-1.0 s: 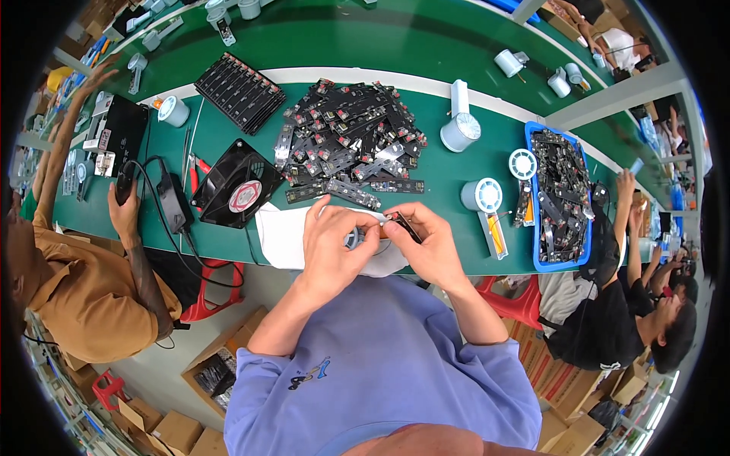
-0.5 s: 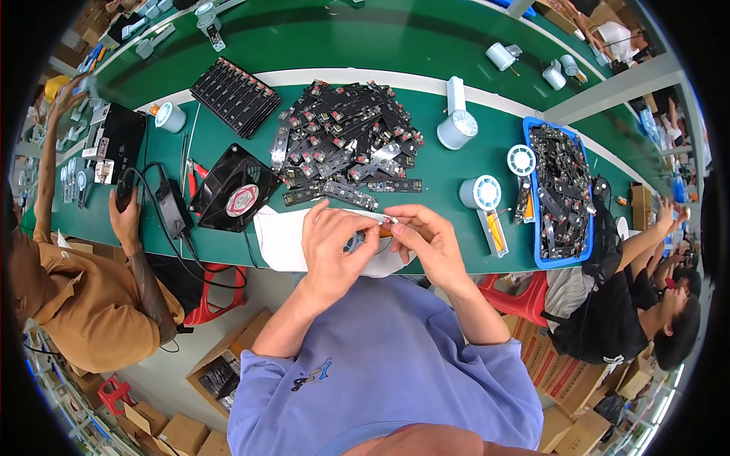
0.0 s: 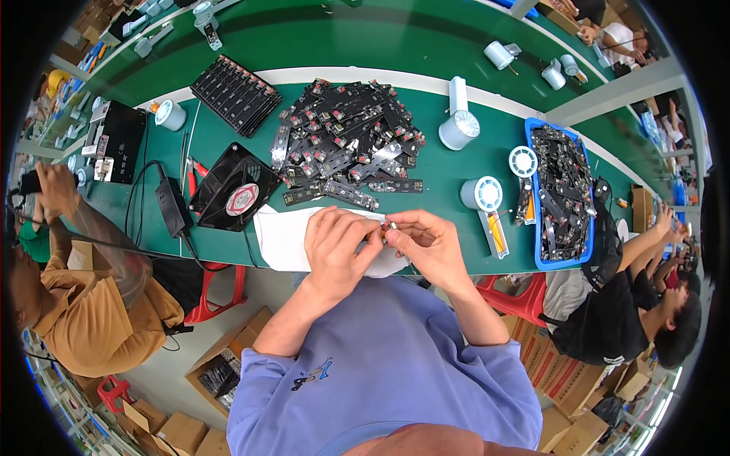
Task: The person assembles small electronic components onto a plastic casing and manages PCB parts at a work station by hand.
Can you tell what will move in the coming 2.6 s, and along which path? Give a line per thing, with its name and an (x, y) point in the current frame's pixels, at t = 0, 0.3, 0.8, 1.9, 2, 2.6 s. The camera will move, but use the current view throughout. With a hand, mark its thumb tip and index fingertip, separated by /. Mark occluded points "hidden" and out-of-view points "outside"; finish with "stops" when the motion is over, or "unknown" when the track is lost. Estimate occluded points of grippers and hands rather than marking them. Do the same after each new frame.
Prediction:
light blue fan casing with orange battery: (372, 222) (373, 223) (372, 222) (360, 233) stops
small black circuit board strip: (398, 231) (397, 233) (395, 235) (374, 271) stops
left hand: (373, 229)/(373, 227) (376, 232)/(374, 230) (376, 235)/(374, 232) (368, 283)/(355, 262) stops
right hand: (388, 233)/(384, 220) (388, 237)/(385, 222) (389, 241)/(385, 229) (377, 269)/(367, 250) (377, 270)/(367, 251) (375, 275)/(365, 259)

